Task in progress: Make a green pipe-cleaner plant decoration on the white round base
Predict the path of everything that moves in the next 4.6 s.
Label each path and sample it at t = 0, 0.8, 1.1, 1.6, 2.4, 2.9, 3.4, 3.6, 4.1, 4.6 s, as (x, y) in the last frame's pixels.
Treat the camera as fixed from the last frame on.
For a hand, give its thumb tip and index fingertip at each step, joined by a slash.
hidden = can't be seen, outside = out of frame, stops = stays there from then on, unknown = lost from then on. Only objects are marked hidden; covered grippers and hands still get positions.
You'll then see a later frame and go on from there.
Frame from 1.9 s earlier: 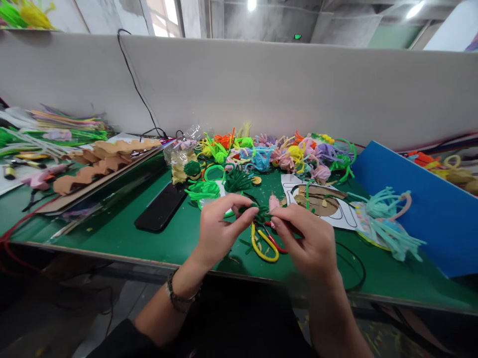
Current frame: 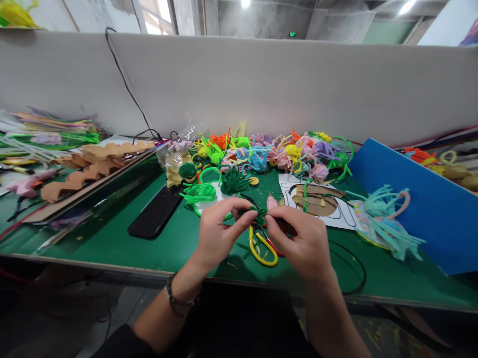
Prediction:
dark green pipe-cleaner stem with leafy top: (263, 215) (264, 219) (265, 226) (264, 233) (262, 238) (276, 220) (275, 223) (274, 221) (273, 214) (274, 206)
left hand: (259, 212)/(253, 213) (258, 212)/(254, 215) (260, 219)/(254, 221) (258, 227)/(251, 227) (246, 237)/(251, 228) (244, 233)/(242, 218) (278, 263)/(278, 255) (275, 258)/(273, 258) (267, 233)/(254, 256) (261, 224)/(256, 248)
right hand: (267, 219)/(265, 225) (272, 225)/(267, 233) (273, 231)/(268, 238) (271, 237)/(267, 245) (272, 241)/(267, 248) (282, 227)/(275, 210) (276, 222)/(281, 219) (274, 218)/(277, 215) (274, 207)/(271, 205) (279, 199)/(278, 197)

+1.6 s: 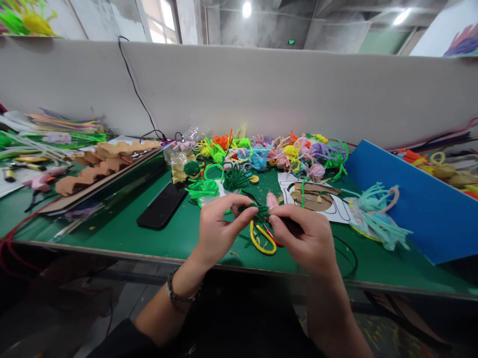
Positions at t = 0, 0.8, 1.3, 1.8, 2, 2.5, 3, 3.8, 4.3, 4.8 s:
dark green pipe-cleaner stem with leafy top: (264, 214) (262, 217) (275, 205) (274, 209) (272, 208) (272, 202) (273, 197) (271, 202) (270, 203) (266, 195)
left hand: (259, 208)/(253, 209) (250, 212)/(253, 209) (246, 215)/(244, 205) (276, 245)/(276, 239) (274, 241)/(272, 242) (266, 221)/(255, 241) (262, 214)/(256, 236) (271, 219)/(264, 230) (266, 210)/(263, 226) (264, 203)/(264, 219)
right hand: (270, 217)/(267, 224) (271, 220)/(267, 227) (279, 210)/(274, 196) (275, 206)/(278, 204) (273, 203)/(275, 202) (273, 195)/(270, 194) (278, 189)/(277, 188) (271, 195)/(266, 199) (261, 205)/(255, 207) (262, 194)/(251, 194)

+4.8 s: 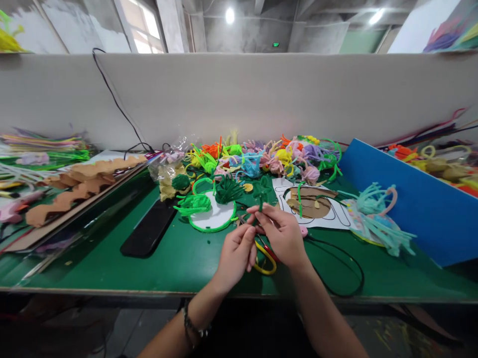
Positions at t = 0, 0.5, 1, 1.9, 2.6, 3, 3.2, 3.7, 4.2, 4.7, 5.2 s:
dark green pipe-cleaner stem with leafy top: (259, 213) (271, 214) (260, 228) (257, 233) (255, 233) (254, 234) (254, 233) (256, 227) (265, 218) (266, 220) (263, 224)
left hand: (257, 225)/(259, 240) (263, 236)/(264, 226) (251, 211)/(253, 210) (251, 213)/(243, 220) (253, 214)/(248, 218) (254, 214)/(250, 217) (253, 216)/(253, 200) (250, 218)/(248, 197) (262, 229)/(260, 239) (259, 231)/(263, 244) (255, 245)/(264, 257)
right hand: (255, 213)/(243, 213) (269, 213)/(257, 210) (259, 226)/(247, 225) (254, 229)/(247, 242) (253, 229)/(250, 244) (251, 228)/(246, 242) (251, 228)/(249, 244) (256, 223)/(246, 226) (261, 215)/(252, 218) (259, 220)/(250, 227) (263, 209)/(258, 211)

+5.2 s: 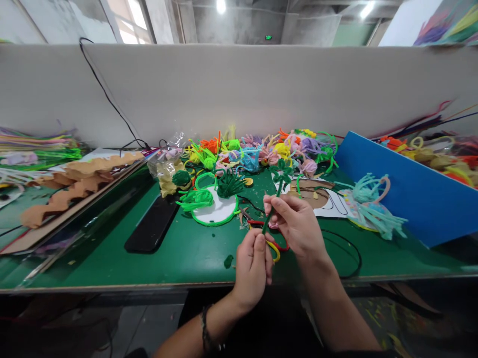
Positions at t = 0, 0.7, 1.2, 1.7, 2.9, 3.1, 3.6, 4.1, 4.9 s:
dark green pipe-cleaner stem with leafy top: (270, 213) (275, 214) (283, 213) (240, 214) (208, 182) (217, 185) (226, 184) (231, 185) (229, 175)
scissors with red and yellow handles: (265, 234) (265, 234) (265, 234) (265, 234) (265, 234) (265, 234) (263, 230) (273, 231) (278, 224)
left hand: (263, 234)/(271, 245) (266, 244)/(275, 255) (244, 242)/(253, 252) (241, 220)/(244, 229) (217, 189)/(217, 201) (226, 192)/(226, 203) (232, 191)/(230, 206) (233, 186)/(232, 194) (244, 173)/(239, 178)
right hand: (271, 198)/(265, 201) (280, 190)/(275, 193) (293, 185)/(288, 191) (247, 208)/(239, 202) (292, 208)/(288, 205) (293, 211)/(288, 208) (274, 244)/(271, 238) (279, 245)/(278, 245) (263, 247)/(260, 220)

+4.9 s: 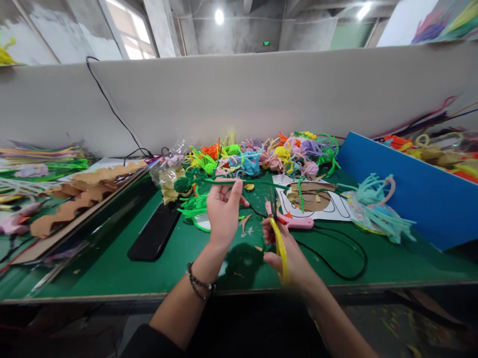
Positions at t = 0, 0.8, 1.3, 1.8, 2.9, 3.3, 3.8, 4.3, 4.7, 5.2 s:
dark green pipe-cleaner stem with leafy top: (226, 182) (244, 188) (193, 178) (210, 201) (225, 216) (231, 231) (234, 233) (239, 239) stops
scissors with red and yellow handles: (276, 231) (297, 218) (262, 237) stops
small tan-yellow cup: (249, 187) (249, 187) (249, 187) (249, 187) (258, 173) (267, 191) (272, 218) (254, 226) (243, 176) (247, 152)
left hand: (242, 180)/(237, 184) (256, 187)/(253, 189) (204, 174)/(210, 182) (214, 204)/(212, 224) (229, 219)/(223, 236) (237, 236)/(228, 254) (233, 239)/(228, 237) (246, 207)/(268, 202) (236, 153)/(259, 176) (259, 133)/(267, 152)
right hand: (262, 255)/(260, 226) (298, 219)/(286, 238) (268, 241)/(267, 245) (258, 193)/(255, 185) (260, 180)/(261, 180) (271, 201)/(265, 197) (275, 221)/(267, 207) (258, 226)/(249, 220) (257, 185)/(248, 182) (256, 146)/(251, 150)

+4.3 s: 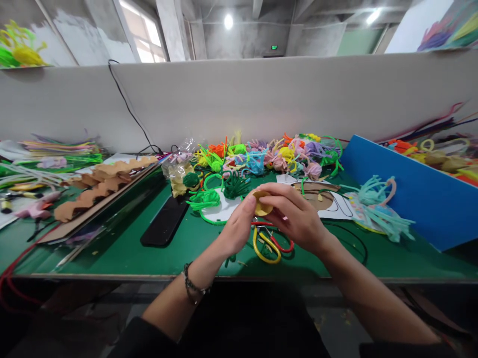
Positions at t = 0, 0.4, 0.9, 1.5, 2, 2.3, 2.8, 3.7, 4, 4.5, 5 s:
small tan-yellow cup: (262, 204) (255, 167) (258, 156) (261, 146) (264, 144) (265, 154) (260, 152) (255, 140) (260, 144) (267, 147) (261, 144)
left hand: (253, 194)/(272, 193) (246, 146)/(265, 169) (267, 131)/(273, 148) (264, 128)/(266, 159) (261, 125)/(270, 154) (269, 135)/(275, 158) (262, 132)/(259, 159) (255, 130)/(263, 141) (257, 136)/(265, 146) (264, 139)/(275, 147) (263, 144)/(270, 141)
right hand: (264, 211)/(255, 206) (264, 175)/(255, 172) (263, 142)/(258, 146) (272, 144)/(270, 150) (264, 151)/(261, 137) (265, 157)/(264, 153) (261, 154)/(258, 153) (258, 152)/(261, 140) (257, 153)/(253, 139) (262, 155)/(260, 149) (260, 155)/(256, 141)

